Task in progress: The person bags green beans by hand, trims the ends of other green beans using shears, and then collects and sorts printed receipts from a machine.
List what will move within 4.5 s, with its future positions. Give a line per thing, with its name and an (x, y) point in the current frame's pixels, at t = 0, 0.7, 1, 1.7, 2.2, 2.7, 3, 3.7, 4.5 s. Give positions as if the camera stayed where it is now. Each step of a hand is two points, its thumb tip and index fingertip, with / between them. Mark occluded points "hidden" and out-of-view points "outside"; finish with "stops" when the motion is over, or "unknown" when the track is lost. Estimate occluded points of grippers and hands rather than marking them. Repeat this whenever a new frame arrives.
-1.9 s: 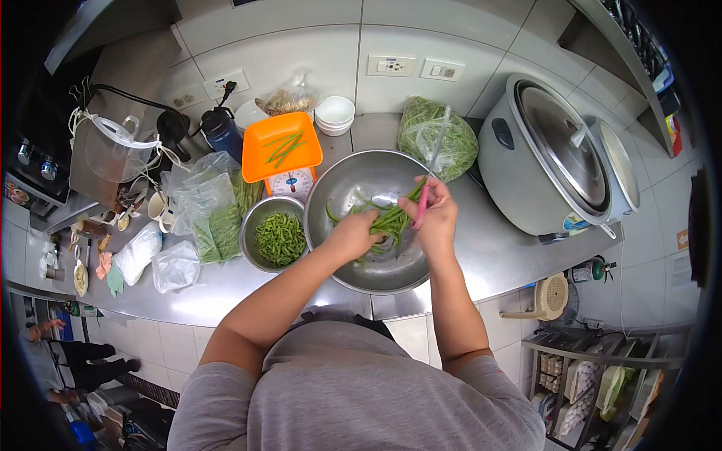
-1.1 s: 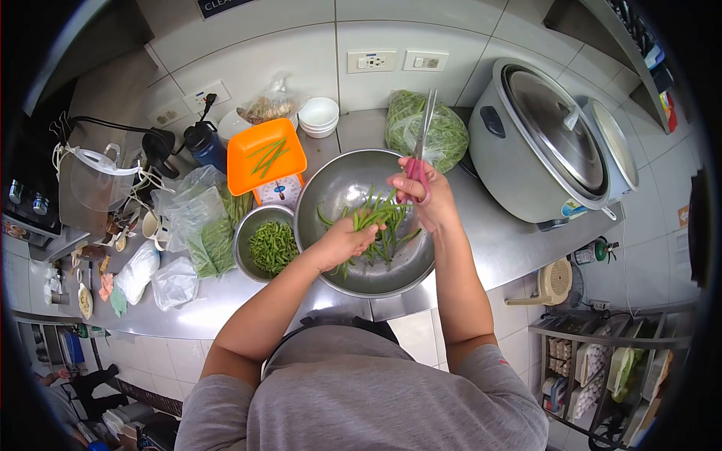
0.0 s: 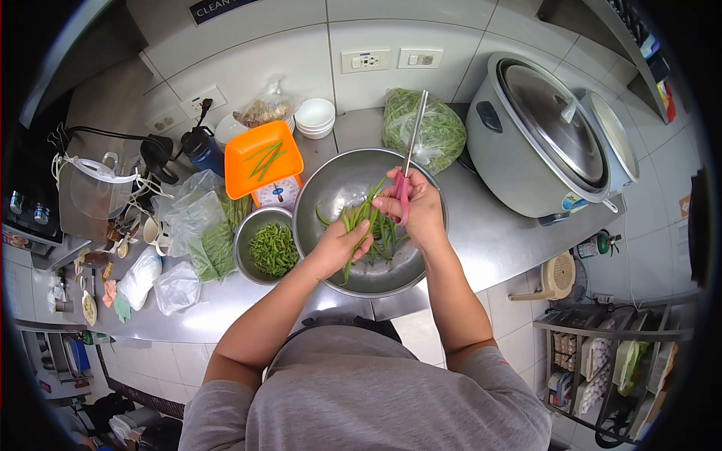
pink-handled shears: (408, 166) (405, 164) (414, 166) (428, 172) (427, 170) (454, 158) (404, 171) (416, 170) (369, 184)
bunch of green beans: (361, 223) (361, 218) (366, 220) (373, 220) (372, 221) (336, 233) (363, 226) (329, 225) (363, 232)
left hand: (369, 218)/(377, 215) (368, 222)/(366, 209) (367, 222)/(362, 209) (357, 237)/(376, 204) (353, 237)/(375, 203) (351, 219)/(355, 205) (366, 224)/(363, 191) (340, 199)/(347, 187) (358, 241)/(352, 190)
right hand: (375, 198)/(388, 173) (375, 203)/(384, 178) (382, 196)/(393, 174) (400, 187)/(409, 175) (397, 193)/(406, 175) (424, 189)/(434, 167) (377, 205)/(389, 181) (394, 204)/(403, 179) (369, 217)/(379, 188)

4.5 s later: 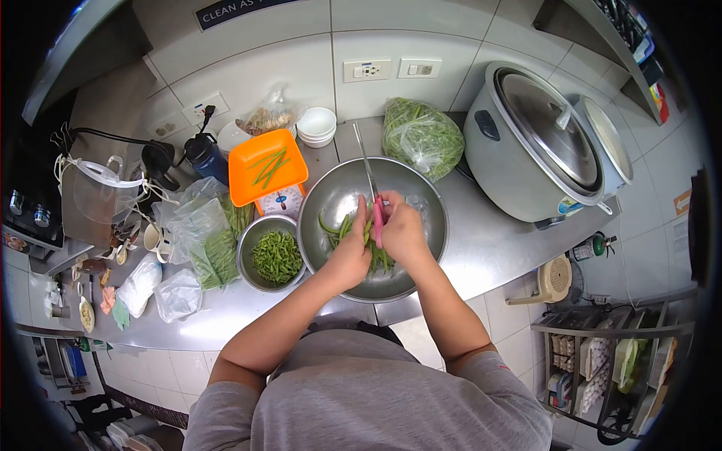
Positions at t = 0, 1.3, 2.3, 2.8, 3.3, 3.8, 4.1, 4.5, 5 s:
pink-handled shears: (373, 192) (277, 244) (297, 291) (273, 292) (277, 297) (265, 305) (262, 303) (259, 300) (286, 292)
bunch of green beans: (368, 239) (259, 293) (250, 250) (255, 259) (253, 254) (250, 254) (246, 253) stops
left hand: (363, 248)/(357, 197) (261, 280)/(269, 284) (251, 239)/(256, 245) (229, 248)/(234, 245) (230, 248)/(235, 245) (230, 246)/(236, 243) (235, 246)/(239, 241) (236, 246)/(238, 241) (220, 241)/(226, 237)
right hand: (374, 224)/(383, 195) (254, 272)/(271, 249) (288, 317)/(297, 306) (258, 312)/(272, 306) (260, 326)/(283, 304) (256, 324)/(271, 320) (255, 321)/(268, 323) (254, 316)/(269, 323) (269, 313)/(284, 306)

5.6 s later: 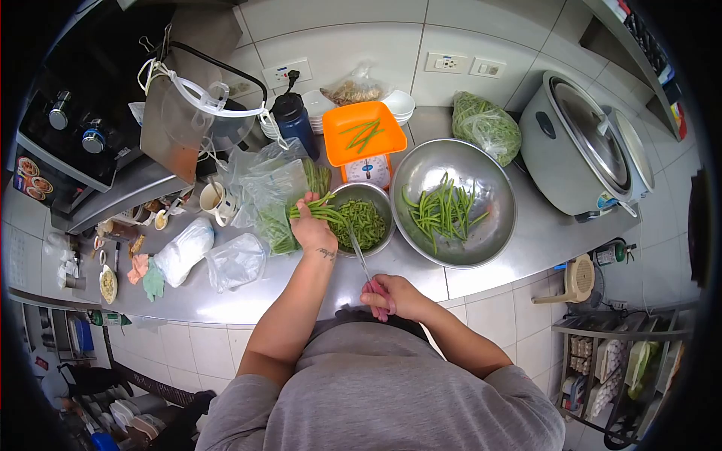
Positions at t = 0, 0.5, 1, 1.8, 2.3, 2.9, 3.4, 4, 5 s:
pink-handled shears: (365, 274) (363, 272) (361, 272) (404, 264) (527, 253) (524, 259) (527, 234) (515, 175) (532, 168)
bunch of green beans: (316, 210) (316, 210) (320, 213) (365, 125) (364, 135) stops
bunch of green beans: hidden hidden hidden hidden (461, 207) (450, 202) (463, 180) (472, 190) (488, 210)
left hand: (297, 201)/(303, 195) (297, 202)/(303, 196) (302, 204)/(306, 199) (370, 124)/(361, 105) (452, 212)/(473, 210) (447, 195)/(462, 194) (470, 190)/(459, 189) (479, 190)/(477, 191) (492, 209)/(489, 219)
right hand: (359, 295)/(366, 293) (353, 292)/(371, 291) (350, 291)/(366, 291) (396, 290)/(400, 285) (507, 272)/(511, 259) (511, 276)/(511, 265) (510, 255)/(512, 232) (500, 186)/(501, 173) (516, 184)/(519, 167)

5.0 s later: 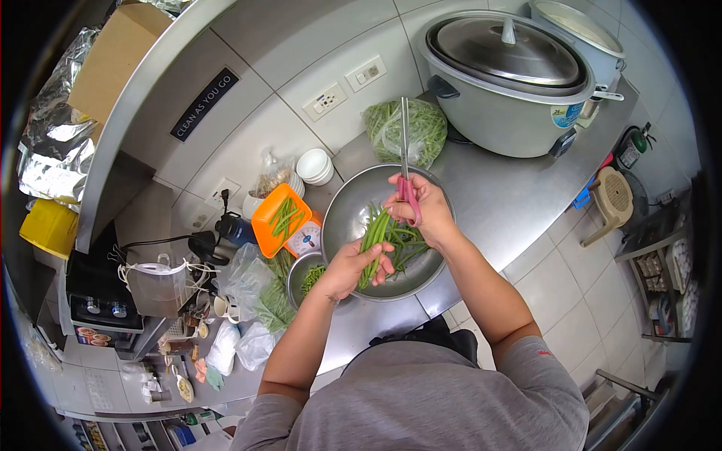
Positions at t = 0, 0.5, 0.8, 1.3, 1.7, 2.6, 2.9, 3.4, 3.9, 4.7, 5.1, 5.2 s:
pink-handled shears: (405, 169) (385, 180) (393, 167) (352, 211) (315, 324) (299, 333) (283, 320) (295, 329) (296, 330) (277, 303) (244, 299) (228, 325)
bunch of green beans: (373, 245) (371, 250) (377, 246) (369, 264) (291, 300) (276, 278) (294, 300) (288, 291) (288, 289) (284, 261) (289, 292) (289, 297)
left hand: (379, 240)/(391, 247) (373, 237)/(393, 246) (379, 242)/(396, 253) (367, 249)/(388, 255) (290, 289)/(304, 292) (260, 270)/(268, 265) (274, 295)/(278, 290) (269, 290)/(272, 286) (268, 288)/(271, 283) (259, 255)/(261, 250) (257, 281)/(268, 276) (251, 290)/(264, 284)
right hand: (388, 203)/(393, 177) (378, 219)/(379, 195) (382, 204)/(387, 180) (366, 240)/(365, 214) (344, 346)/(346, 318) (325, 356)/(332, 337) (304, 332)/(319, 324) (318, 347)/(334, 336) (317, 347)/(333, 338) (306, 324)/(316, 298) (289, 310)/(294, 288) (279, 324)/(281, 303)

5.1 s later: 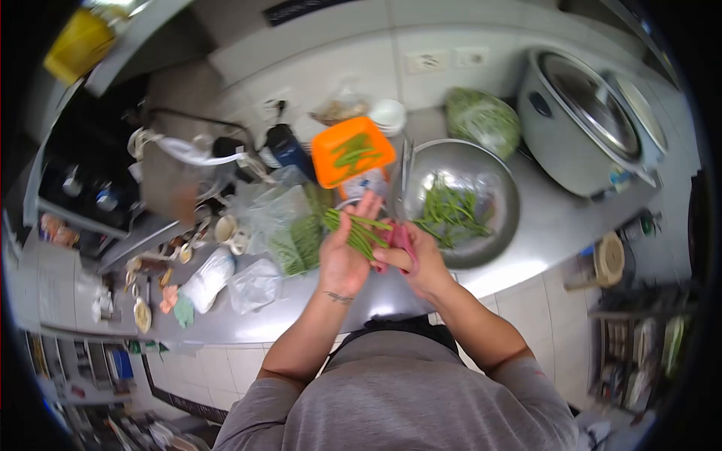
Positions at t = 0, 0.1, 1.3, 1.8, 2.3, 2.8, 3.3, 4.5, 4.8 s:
pink-handled shears: (400, 216) (384, 241) (484, 226) (331, 291) (321, 307) (313, 282) stops
bunch of green beans: (357, 232) (357, 237) (352, 144) (343, 155) (343, 155) (343, 155) (343, 155) hidden hidden
green cloth: (184, 309) (184, 309) (184, 309) (184, 309) (184, 309) (184, 309) (188, 323) (170, 303) (170, 303)
white printed receipt: hidden hidden hidden (59, 222) (59, 222) (59, 222) (59, 222) (32, 266) (77, 317)
white printed receipt slips: hidden hidden hidden hidden hidden hidden hidden (42, 264) (81, 326)
left hand: (341, 206)/(360, 204) (328, 215)/(347, 212) (371, 146)/(348, 106) (316, 306)/(314, 279) (240, 302)/(234, 291) (202, 302)/(184, 291) (165, 331)/(166, 330) (92, 328)/(91, 320) (73, 327)/(76, 315)
right hand: (377, 252)/(380, 228) (358, 267)/(360, 241) (462, 230)/(476, 208) (317, 291)/(327, 263) (333, 318)/(335, 300) (314, 281)/(320, 268) (162, 334)/(154, 326) (43, 264)/(37, 258) (81, 322)/(77, 317)

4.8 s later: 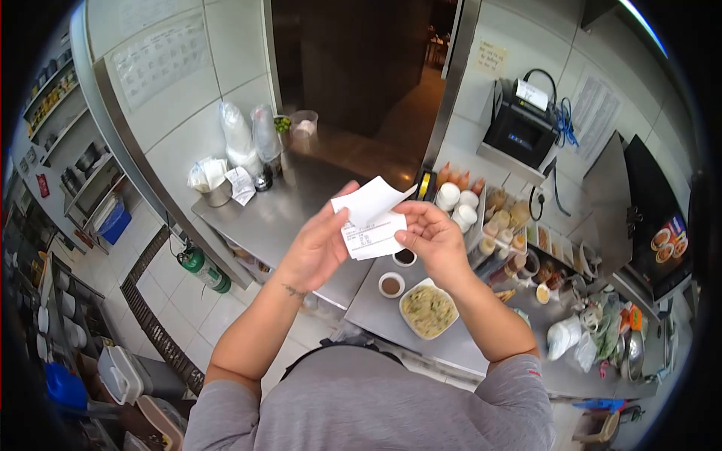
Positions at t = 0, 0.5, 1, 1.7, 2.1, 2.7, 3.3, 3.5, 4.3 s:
white printed receipt: (370, 200) (342, 229) (307, 222) (324, 230) (303, 171) (306, 113) (303, 122) stops
white printed receipt slips: (376, 237) (325, 268) (321, 270) (376, 233) (422, 220) (409, 217) (383, 161) (380, 166) (347, 156)
left hand: (343, 205)/(357, 185) (312, 249)/(317, 236) (286, 222)/(302, 219) (319, 236)/(324, 218) (304, 176)/(302, 163) (309, 111)/(305, 107) (365, 137)/(376, 154) (363, 157)/(372, 170) (329, 159)/(331, 158)
right hand: (398, 233)/(395, 206) (348, 270)/(342, 245) (343, 277)/(334, 252) (402, 243)/(391, 224) (438, 229)/(434, 213) (415, 229)/(419, 214) (387, 170)/(393, 157) (377, 184)/(384, 167) (369, 156)/(390, 142)

